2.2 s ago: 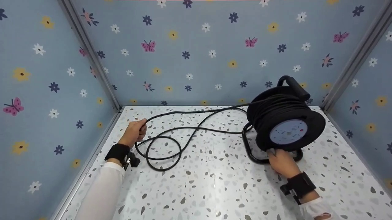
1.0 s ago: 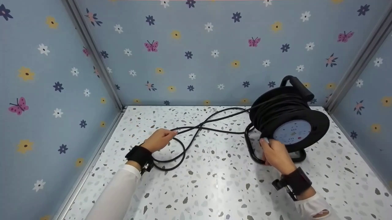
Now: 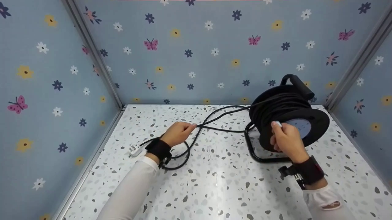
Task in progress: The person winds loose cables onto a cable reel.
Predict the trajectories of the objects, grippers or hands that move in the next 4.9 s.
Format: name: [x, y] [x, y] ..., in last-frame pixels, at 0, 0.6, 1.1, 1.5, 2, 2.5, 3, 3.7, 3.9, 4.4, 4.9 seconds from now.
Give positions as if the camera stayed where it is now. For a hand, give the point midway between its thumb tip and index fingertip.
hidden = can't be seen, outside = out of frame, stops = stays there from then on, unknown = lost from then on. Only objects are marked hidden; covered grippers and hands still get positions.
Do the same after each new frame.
black power cable with white plug: [201, 126] [207, 126] [202, 126] [201, 127] [199, 127] [201, 127] [201, 127] [201, 127] [201, 127] [194, 115] [192, 115]
left hand: [186, 127] [203, 126] [217, 127] [226, 126] [236, 125] [247, 123] [241, 145] [201, 146] [202, 149] [184, 99] [179, 109]
right hand: [267, 125] [288, 115] [303, 114] [312, 117] [320, 124] [320, 129] [319, 131] stops

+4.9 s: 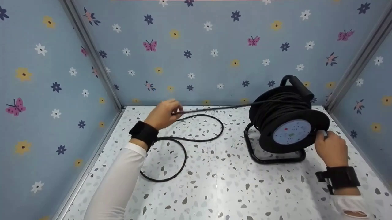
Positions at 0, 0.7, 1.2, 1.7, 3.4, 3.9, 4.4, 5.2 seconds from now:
black power cable with white plug: [191, 116] [187, 136] [187, 135] [184, 135] [168, 126] [175, 126] [184, 129] [183, 135]
left hand: [178, 110] [168, 133] [176, 138] [160, 109] [155, 124] [168, 126] [179, 129] [199, 129]

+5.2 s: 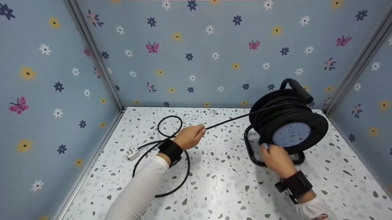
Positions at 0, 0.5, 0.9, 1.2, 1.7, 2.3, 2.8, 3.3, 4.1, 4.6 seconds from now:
black power cable with white plug: [184, 136] [186, 132] [192, 134] [194, 135] [193, 136] [193, 136] [196, 124] [181, 117] [159, 90] [159, 94]
left hand: [200, 130] [211, 129] [224, 126] [231, 126] [245, 122] [249, 121] [205, 114] [175, 96] [144, 92] [145, 100]
right hand: [260, 147] [262, 140] [266, 132] [274, 127] [288, 121] [293, 119] [293, 120] [293, 120] [296, 119] [309, 121]

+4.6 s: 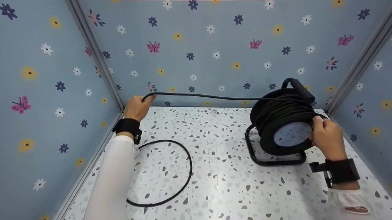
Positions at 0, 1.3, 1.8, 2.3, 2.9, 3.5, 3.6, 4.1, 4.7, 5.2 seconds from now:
black power cable with white plug: [160, 94] [184, 116] [193, 121] [199, 129] [190, 140] [193, 142] [194, 141] [199, 143] [202, 140] [183, 136]
left hand: [146, 100] [175, 117] [189, 120] [204, 124] [220, 125] [237, 124] [240, 123] [251, 121] [204, 144] [164, 140]
right hand: [310, 121] [312, 142] [300, 149] [288, 153] [274, 155] [264, 153] [263, 152] [260, 146] stops

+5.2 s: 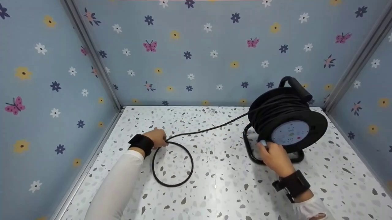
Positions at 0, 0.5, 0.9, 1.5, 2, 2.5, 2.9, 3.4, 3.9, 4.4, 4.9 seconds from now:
black power cable with white plug: [181, 135] [166, 101] [165, 114] [169, 121] [178, 123] [189, 124] [197, 127] [185, 126] [178, 130] [178, 116] [185, 120]
left hand: [161, 140] [142, 110] [141, 116] [157, 122] [168, 124] [181, 125] [191, 128] [181, 132] [164, 153] [162, 129] [171, 124]
right hand: [257, 145] [257, 145] [258, 140] [266, 128] [277, 121] [292, 116] [303, 117] [308, 118] [311, 120] [315, 127] [312, 138]

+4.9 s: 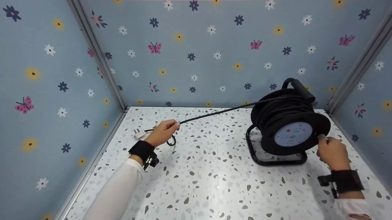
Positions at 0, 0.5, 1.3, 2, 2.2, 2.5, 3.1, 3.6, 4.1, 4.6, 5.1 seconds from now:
black power cable with white plug: [189, 120] [196, 123] [210, 126] [220, 130] [223, 131] [228, 133] [226, 143] [213, 116] [204, 107] [207, 115] [208, 115]
left hand: [175, 125] [189, 126] [211, 125] [228, 125] [233, 126] [241, 127] [219, 144] [194, 126] [172, 116] [181, 124] [184, 125]
right hand: [315, 139] [308, 147] [287, 156] [273, 156] [269, 156] [264, 153] [261, 149] [261, 149] [260, 148] [262, 139] [268, 130]

